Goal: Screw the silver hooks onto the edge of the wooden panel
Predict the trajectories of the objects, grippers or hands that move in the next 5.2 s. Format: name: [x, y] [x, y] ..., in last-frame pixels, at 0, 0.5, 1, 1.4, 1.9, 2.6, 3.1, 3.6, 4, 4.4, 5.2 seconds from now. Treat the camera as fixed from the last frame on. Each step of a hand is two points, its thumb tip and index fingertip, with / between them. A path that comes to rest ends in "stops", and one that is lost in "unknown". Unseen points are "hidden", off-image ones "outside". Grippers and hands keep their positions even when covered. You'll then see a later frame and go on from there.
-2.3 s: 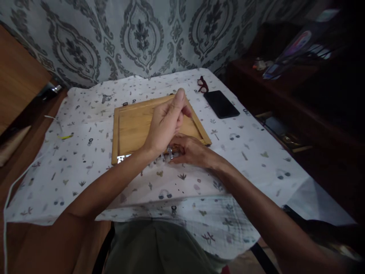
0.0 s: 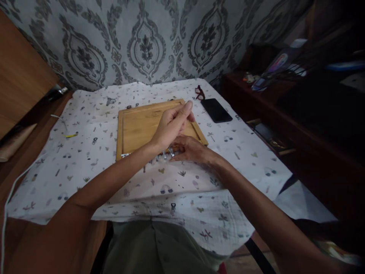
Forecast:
yellow and black screwdriver: hidden [171, 138] [172, 137] [172, 136] [172, 135] [163, 135] [165, 138] hidden hidden hidden hidden
left hand: [195, 97]/[191, 121] [198, 94]/[189, 125] [204, 97]/[190, 128] [193, 94]/[189, 117] [193, 90]/[187, 119] [186, 79]/[182, 119] [180, 87]/[180, 121] [191, 86]/[190, 121] [182, 92]/[182, 120] [181, 93]/[181, 121] [185, 95]/[181, 124]

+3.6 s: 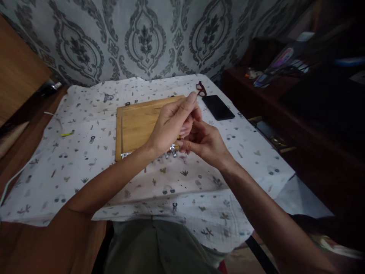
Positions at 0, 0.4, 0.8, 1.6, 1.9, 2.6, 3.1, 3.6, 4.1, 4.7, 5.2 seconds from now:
left hand: [201, 80]/[197, 119] [190, 88]/[187, 119] [188, 88]/[185, 119] [193, 90]/[186, 122] [192, 91]/[187, 122] [200, 96]/[194, 124] [203, 99]/[195, 125] [200, 96]/[194, 123] [204, 99]/[197, 124] [199, 90]/[193, 112] [213, 94]/[194, 118]
right hand: [175, 143]/[177, 129] [174, 164]/[171, 142] [172, 161]/[170, 144] stops

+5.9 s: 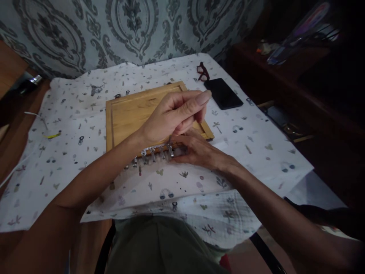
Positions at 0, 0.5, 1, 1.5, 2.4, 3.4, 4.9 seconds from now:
yellow and black screwdriver: [171, 139] [168, 142] [168, 140] [167, 137] [167, 131] hidden hidden
left hand: [225, 87]/[199, 122] [221, 87]/[197, 121] [224, 86]/[198, 122] [216, 81]/[194, 119] [220, 87]/[189, 123] [190, 85]/[179, 121] [225, 93]/[201, 123]

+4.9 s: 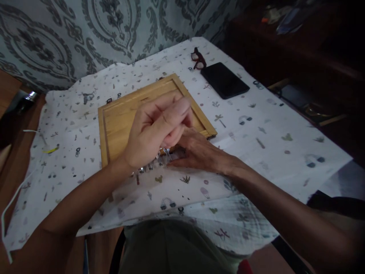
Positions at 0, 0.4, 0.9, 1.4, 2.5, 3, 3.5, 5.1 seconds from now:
yellow and black screwdriver: hidden [157, 133] [168, 144] [168, 144] hidden hidden hidden hidden
left hand: [206, 88]/[186, 129] [185, 90]/[183, 96] [184, 80]/[185, 106] [190, 81]/[186, 108] [198, 78]/[193, 124] [177, 82]/[186, 119] [181, 86]/[184, 121] [190, 84]/[189, 112]

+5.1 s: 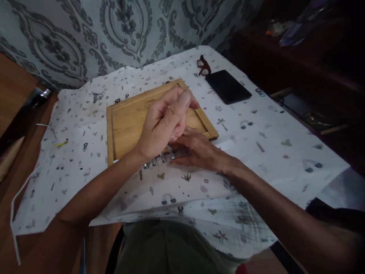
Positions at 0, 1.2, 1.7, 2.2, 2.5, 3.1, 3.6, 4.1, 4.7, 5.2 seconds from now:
left hand: [197, 87]/[195, 111] [181, 96]/[182, 104] [181, 99]/[184, 110] [188, 111]/[195, 113] [193, 94]/[188, 108] [196, 98]/[204, 118] [183, 99]/[192, 112] [177, 98]/[188, 111] [180, 95]/[194, 114] [199, 96]/[207, 116]

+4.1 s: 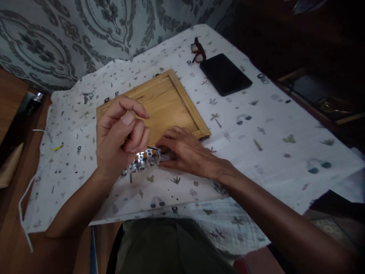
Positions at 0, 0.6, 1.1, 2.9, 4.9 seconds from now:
left hand: [136, 107]/[150, 121] [141, 103]/[157, 125] [159, 104]/[171, 127] [53, 142]/[42, 156] unknown

